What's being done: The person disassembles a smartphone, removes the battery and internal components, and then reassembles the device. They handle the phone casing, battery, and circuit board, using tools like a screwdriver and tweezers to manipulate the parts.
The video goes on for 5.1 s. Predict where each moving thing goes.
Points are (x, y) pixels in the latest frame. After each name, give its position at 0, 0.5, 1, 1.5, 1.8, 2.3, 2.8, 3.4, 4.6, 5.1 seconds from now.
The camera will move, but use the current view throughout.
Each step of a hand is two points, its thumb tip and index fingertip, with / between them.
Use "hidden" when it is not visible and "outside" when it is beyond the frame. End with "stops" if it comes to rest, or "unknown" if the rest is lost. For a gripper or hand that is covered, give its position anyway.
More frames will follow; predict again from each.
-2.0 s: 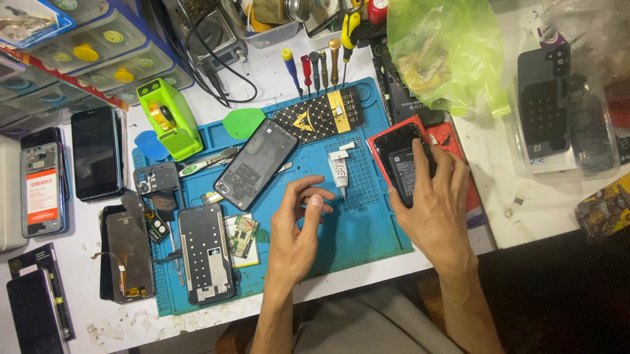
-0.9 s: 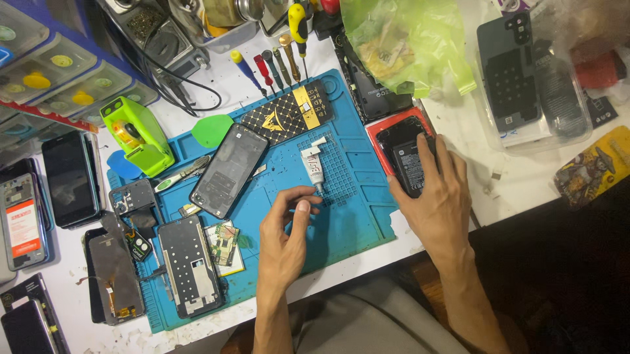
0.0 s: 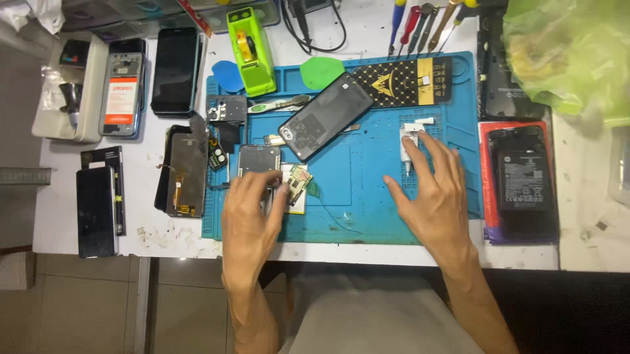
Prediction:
white glue tube: (408, 144) (408, 144) (415, 146) (423, 148) (420, 147) (423, 148) (421, 149) (422, 152) (436, 168) (438, 178)
small white glue cap: (424, 121) (424, 121) (424, 121) (424, 121) (424, 121) (424, 121) (424, 121) (424, 121) hidden (403, 142)
phone screen chassis with dotted black panel: (258, 177) (258, 177) (254, 187) (235, 184) (334, 206) (329, 207) stops
dark gray phone back cover: (326, 116) (326, 116) (326, 116) (326, 116) (326, 116) (326, 116) (326, 116) (314, 105) stops
hollow phone midframe with camera plate: (225, 144) (225, 144) (225, 144) (225, 144) (225, 144) (225, 144) (212, 139) (218, 140) stops
left hand: (286, 192)/(281, 184) (322, 197)/(323, 185) (257, 196)/(254, 201) (215, 208)/(219, 206) (312, 215)/(318, 211) (239, 196)/(235, 187) (241, 179)/(230, 168) (268, 130)/(285, 112) (416, 132)/(438, 118) (410, 151)/(416, 134)
right hand: (389, 183)/(406, 143) (432, 166)/(393, 137) (409, 159)/(406, 138) (414, 157)/(415, 138) (411, 156)/(412, 141) (412, 157)/(415, 142) (415, 158)/(415, 143) (415, 155)/(413, 140) (442, 177)/(426, 147) (449, 182)/(427, 154)

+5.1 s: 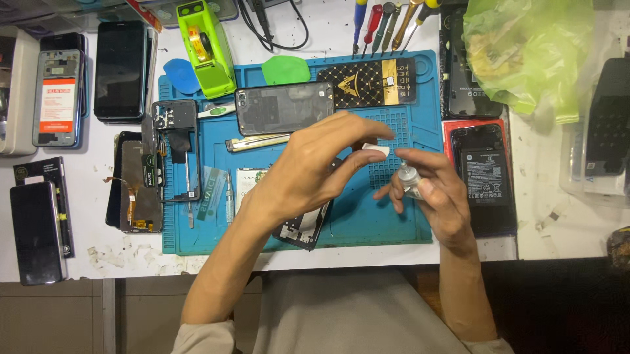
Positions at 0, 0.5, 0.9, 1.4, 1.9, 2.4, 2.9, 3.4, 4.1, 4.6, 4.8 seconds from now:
white glue tube: (411, 181) (409, 183) (409, 183) (408, 182) (400, 183) (391, 185) (380, 183) (374, 207) (401, 165) (428, 137) (431, 138)
small white glue cap: (376, 149) (383, 156) (383, 156) (382, 155) (375, 164) (363, 171) (351, 174) (353, 199) (380, 145) (421, 114) (421, 115)
left hand: (384, 160)/(388, 141) (384, 160)/(386, 156) (383, 159)/(385, 157) (379, 156)/(382, 155) (384, 170)/(376, 170) (369, 186)/(371, 175) (355, 179)/(353, 177) (352, 209)/(346, 212) (349, 180)/(345, 162) (282, 139)/(287, 114) (268, 130)/(278, 100)
right hand: (422, 186)/(399, 158) (421, 188)/(399, 164) (420, 188)/(397, 164) (419, 186)/(394, 165) (394, 188)/(390, 170) (377, 192)/(385, 164) (362, 190)/(362, 171) (356, 214)/(348, 216) (391, 164)/(382, 169) (421, 137)/(434, 122) (421, 140)/(431, 125)

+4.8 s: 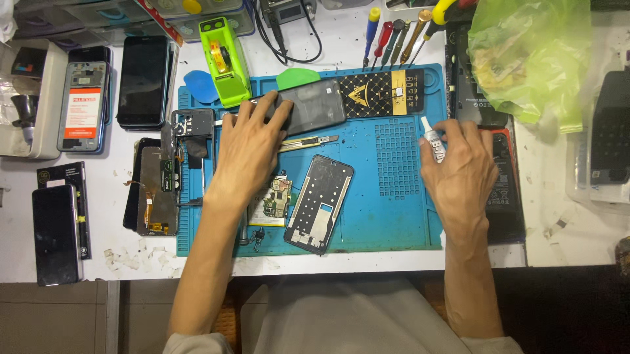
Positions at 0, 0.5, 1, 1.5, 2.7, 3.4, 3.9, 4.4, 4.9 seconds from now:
phone screen chassis with dotted black panel: (319, 205) (319, 205) (319, 205) (319, 205) (319, 205) (319, 205) (319, 205) (329, 201) (341, 208)
dark gray phone back cover: (299, 109) (283, 102) stops
small white square chip: (400, 91) (400, 91) (400, 91) (402, 97) hidden hidden outside hidden hidden
left hand: (279, 137)/(290, 108) (346, 128)/(347, 119) (392, 105)/(391, 97) (391, 102)/(389, 98) (625, 157)/outside (600, 149)/(607, 148) (411, 143)/(463, 142) (313, 220)/(300, 213) (324, 213)/(312, 214)
right hand: (426, 147)/(436, 133) (429, 148)/(442, 130) (411, 159)/(412, 154) (414, 158)/(417, 151) (414, 167)/(413, 151) (447, 160)/(452, 151) (414, 174)/(423, 157) (348, 198)/(363, 164) (375, 177)/(377, 168)

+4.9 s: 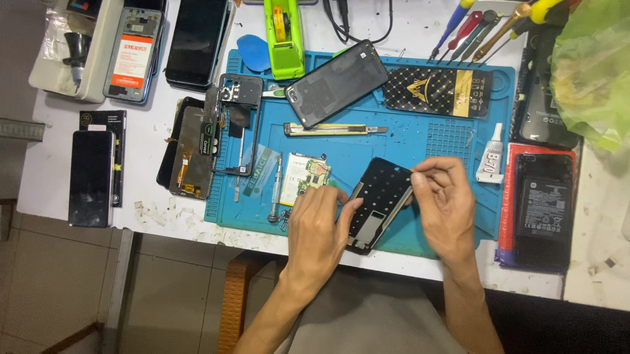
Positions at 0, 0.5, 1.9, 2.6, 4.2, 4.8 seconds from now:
phone screen chassis with dotted black panel: (376, 205) (399, 199) (393, 200) (394, 197) (404, 210) (398, 201)
dark gray phone back cover: (337, 84) (337, 84) (337, 84) (337, 84) (337, 84) (323, 76)
hollow phone midframe with camera plate: (236, 125) (236, 125) (236, 125) (224, 137) hidden hidden
green circuit board: (315, 176) (315, 176) (329, 182) (341, 193) (350, 188) (343, 191)
left hand: (360, 207)/(347, 206) (319, 200)/(329, 192) (330, 198)/(321, 182) (199, 170)/(193, 172) (354, 182)/(349, 187) (273, 103)/(275, 113)
right hand: (420, 179)/(423, 170) (417, 183)/(391, 192) (374, 210)/(390, 166) (378, 210)/(395, 170) unknown

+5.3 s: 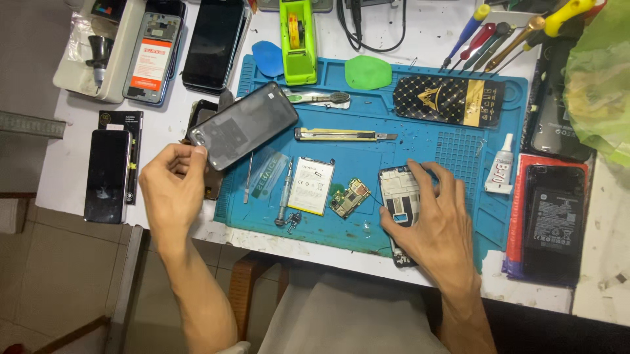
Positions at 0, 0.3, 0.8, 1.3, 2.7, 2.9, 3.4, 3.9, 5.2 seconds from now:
phone screen chassis with dotted black panel: (404, 212) (406, 214) (408, 217) (410, 223) stops
dark gray phone back cover: (244, 126) (261, 123) stops
silver precision screwdriver: (285, 192) (285, 192) (285, 183) (344, 207) (378, 155) (374, 155) (374, 139) (382, 136) (418, 171)
left hand: (198, 152)/(203, 158) (235, 154)/(227, 158) (285, 194)/(278, 196) (347, 221)/(338, 212) (381, 163)/(374, 156) (371, 164)/(366, 158) (373, 146)/(367, 140) (384, 140)/(378, 136) (427, 176)/(423, 168)
right hand: (384, 217)/(410, 167) (386, 219)/(415, 171) (385, 218)/(416, 176) (366, 213)/(372, 200) (454, 196)/(453, 192) (454, 196)/(454, 192) (455, 195)/(454, 191) (455, 196)/(455, 193) (466, 196)/(487, 171)

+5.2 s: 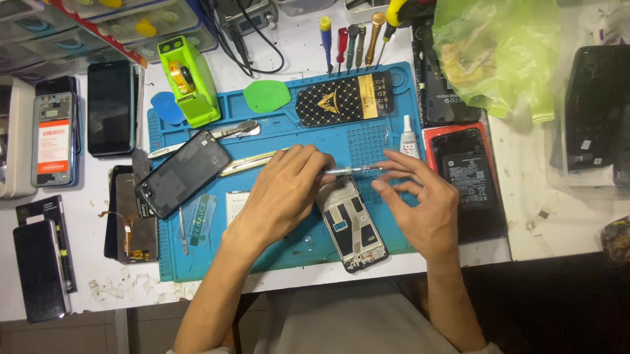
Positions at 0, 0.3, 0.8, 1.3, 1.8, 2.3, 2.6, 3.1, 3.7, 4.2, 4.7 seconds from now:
silver precision screwdriver: (343, 172) (462, 144) (597, 138) (579, 142) (557, 151) (557, 154) stops
left hand: (334, 180)/(329, 173) (444, 146)/(442, 144) (569, 140)/(567, 127) (570, 136)/(564, 131) (542, 134)/(542, 139) (541, 135)/(546, 140) (540, 138)/(549, 143) (536, 138)/(549, 142) (534, 133)/(551, 135) (535, 137)/(555, 141) (532, 139)/(551, 144)
right hand: (376, 186)/(386, 158) (484, 170)/(528, 131) (605, 166)/outside (585, 162)/(589, 156) (558, 187)/(549, 179) (563, 184)/(554, 176) (561, 182)/(554, 177) (554, 184)/(548, 181) (563, 187)/(558, 178) (564, 175)/(556, 170) (571, 181)/(557, 181)

